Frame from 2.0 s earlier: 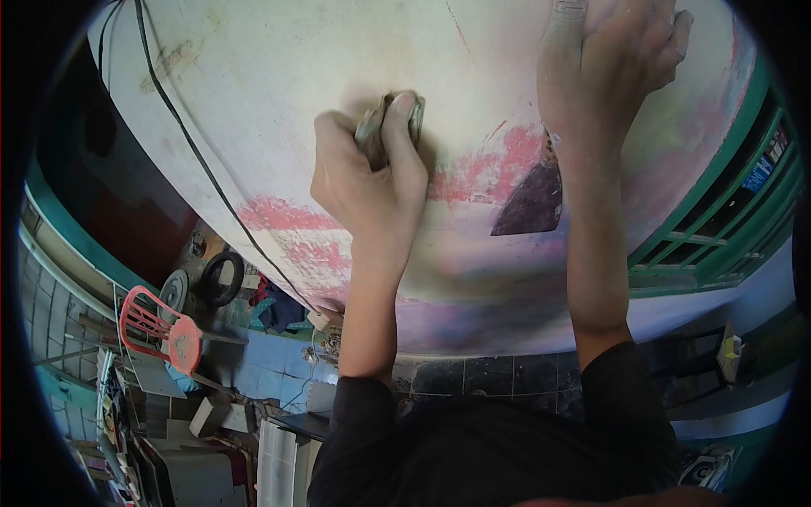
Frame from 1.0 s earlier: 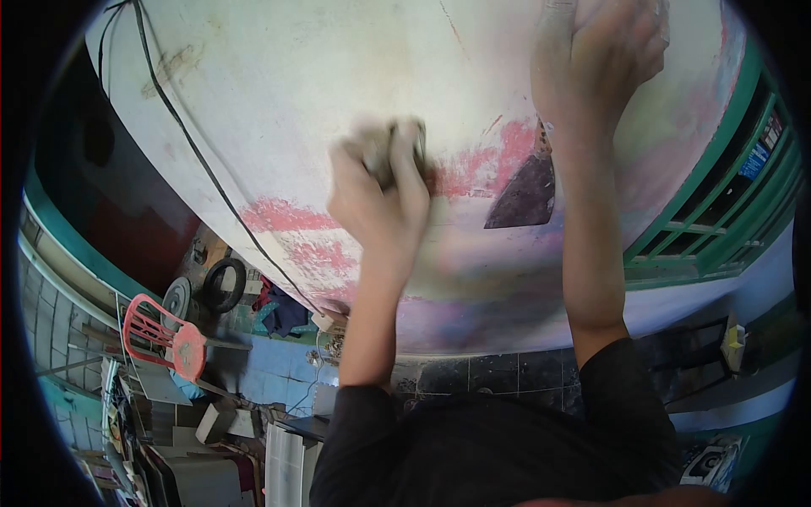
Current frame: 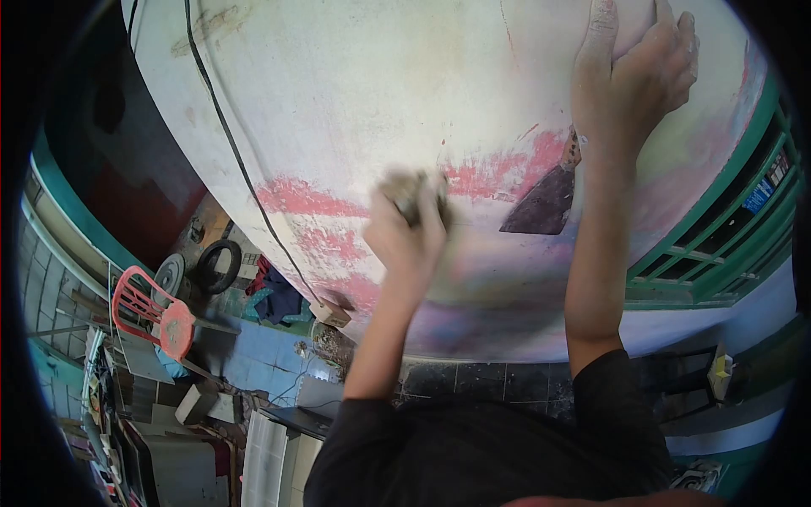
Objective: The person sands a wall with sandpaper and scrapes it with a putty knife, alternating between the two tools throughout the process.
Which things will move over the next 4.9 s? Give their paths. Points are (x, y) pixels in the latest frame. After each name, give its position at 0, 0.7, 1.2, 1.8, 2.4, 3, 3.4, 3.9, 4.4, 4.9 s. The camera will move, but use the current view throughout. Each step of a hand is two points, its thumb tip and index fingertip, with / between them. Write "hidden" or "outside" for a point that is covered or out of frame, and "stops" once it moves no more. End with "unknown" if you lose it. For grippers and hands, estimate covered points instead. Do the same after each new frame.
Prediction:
folded sandpaper: (408, 193) (387, 136) (386, 136) (389, 123) (452, 161) (456, 89) (475, 93) (510, 58) (473, 72) (454, 113)
left hand: (437, 176)/(411, 199) (411, 117)/(380, 141) (406, 129)/(377, 157) (415, 112)/(390, 135) (487, 153)/(451, 173) (481, 81)/(439, 106) (505, 83)/(465, 104) (546, 55)/(498, 71) (505, 60)/(463, 91) (490, 96)/(443, 131)

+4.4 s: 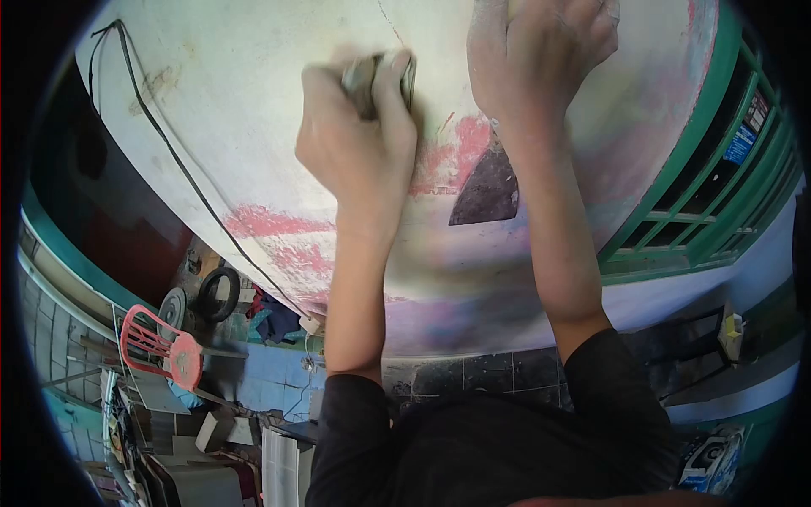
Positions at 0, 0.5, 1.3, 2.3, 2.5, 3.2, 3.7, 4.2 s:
folded sandpaper: (367, 79) (362, 122) (397, 67) (373, 126) (376, 217) (368, 308) (372, 319) (389, 344)
left hand: (400, 58)/(360, 100) (395, 97)/(355, 141) (415, 61)/(377, 87) (395, 107)/(365, 134) (397, 200)/(375, 226) (337, 289)/(360, 298) (338, 300)/(378, 308) (390, 348)/(386, 339)

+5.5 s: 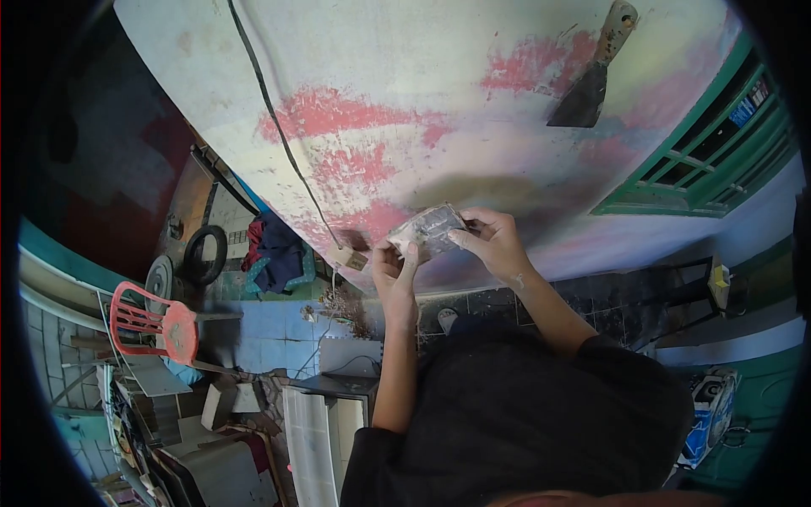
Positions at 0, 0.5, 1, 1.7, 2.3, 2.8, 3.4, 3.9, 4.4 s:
folded sandpaper: (427, 232) (449, 243) (472, 247) (453, 222) (513, 155) (535, 63) (513, 52) (490, 31) outside
left hand: (408, 245)/(403, 233) (423, 221)/(427, 221) (446, 225)/(443, 220) (439, 216)/(437, 207) (380, 30)/(368, 1) outside outside outside outside
right hand: (452, 234)/(450, 218) (453, 246)/(445, 223) (465, 247)/(457, 225) (466, 240)/(454, 229) (495, 166)/(502, 141) (520, 57)/(530, 32) (492, 70)/(499, 51) (472, 60)/(476, 40) (473, 23)/(475, 6)

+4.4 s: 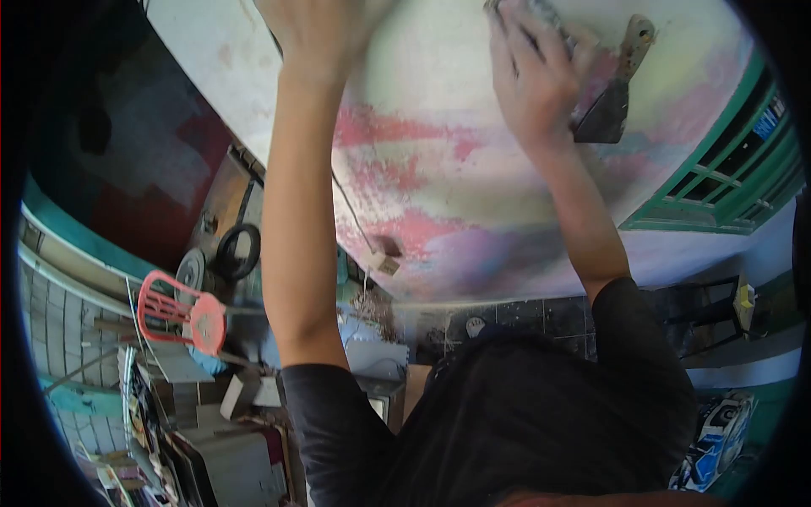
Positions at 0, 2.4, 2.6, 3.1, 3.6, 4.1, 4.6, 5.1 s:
power strip with black cord: (384, 264) hidden (278, 257) (282, 224) (294, 238) (300, 243) stops

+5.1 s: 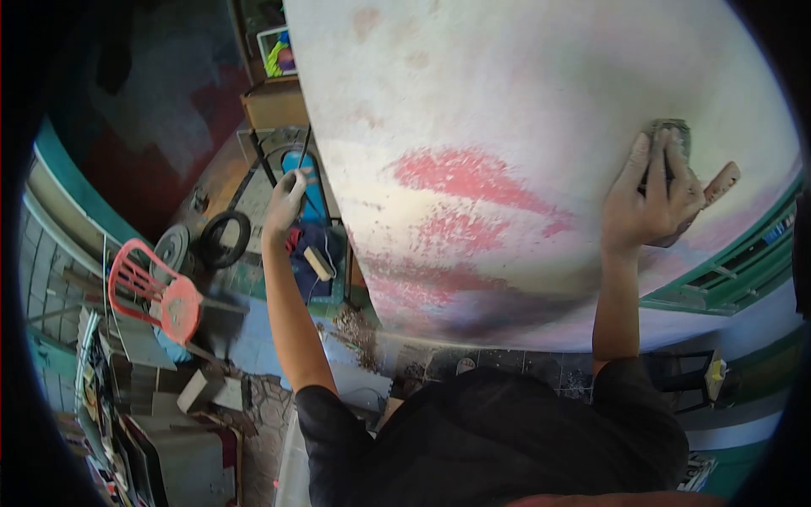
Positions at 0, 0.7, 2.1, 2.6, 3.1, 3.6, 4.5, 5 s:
folded sandpaper: (669, 146) (669, 143) (605, 215) (614, 214) (610, 216) (608, 209) (603, 214) (605, 199)
power strip with black cord: (318, 262) hidden (358, 277) stops
left hand: (305, 172)/(309, 173) (586, 31)/outside (600, 5)/outside stops
right hand: (641, 138)/(658, 131) (640, 154)/(660, 142) (586, 220)/(598, 207) (595, 219)/(609, 209) (591, 221)/(606, 211) (585, 219)/(602, 204) (582, 219)/(596, 205) (586, 211)/(596, 196)

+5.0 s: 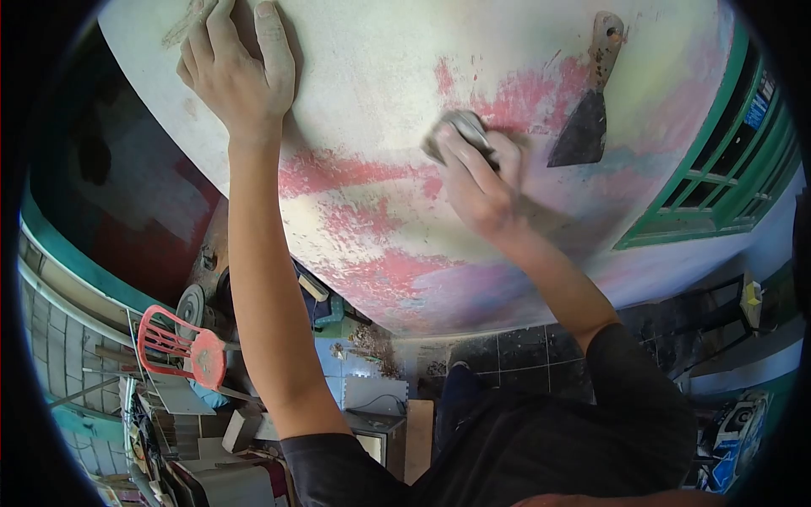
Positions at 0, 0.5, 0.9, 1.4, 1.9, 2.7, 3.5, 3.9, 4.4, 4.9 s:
folded sandpaper: (460, 134) (447, 122) (462, 134) (468, 132) (460, 118) (475, 136) (494, 38) (460, 23) (459, 22) (444, 62)
left hand: outside (270, 0)/outside (260, 2)/outside (255, 4)/outside (260, 6)/outside (264, 4)/outside (264, 8)/outside (262, 8)/outside (251, 8)/outside (246, 9)/outside
right hand: (444, 156)/(441, 136) (444, 154)/(436, 132) (449, 158)/(445, 140) (456, 152)/(450, 130) (449, 143)/(442, 122) (463, 153)/(456, 132) (479, 86)/(479, 60) (458, 73)/(448, 42) (453, 67)/(438, 35) (438, 94)/(428, 62)

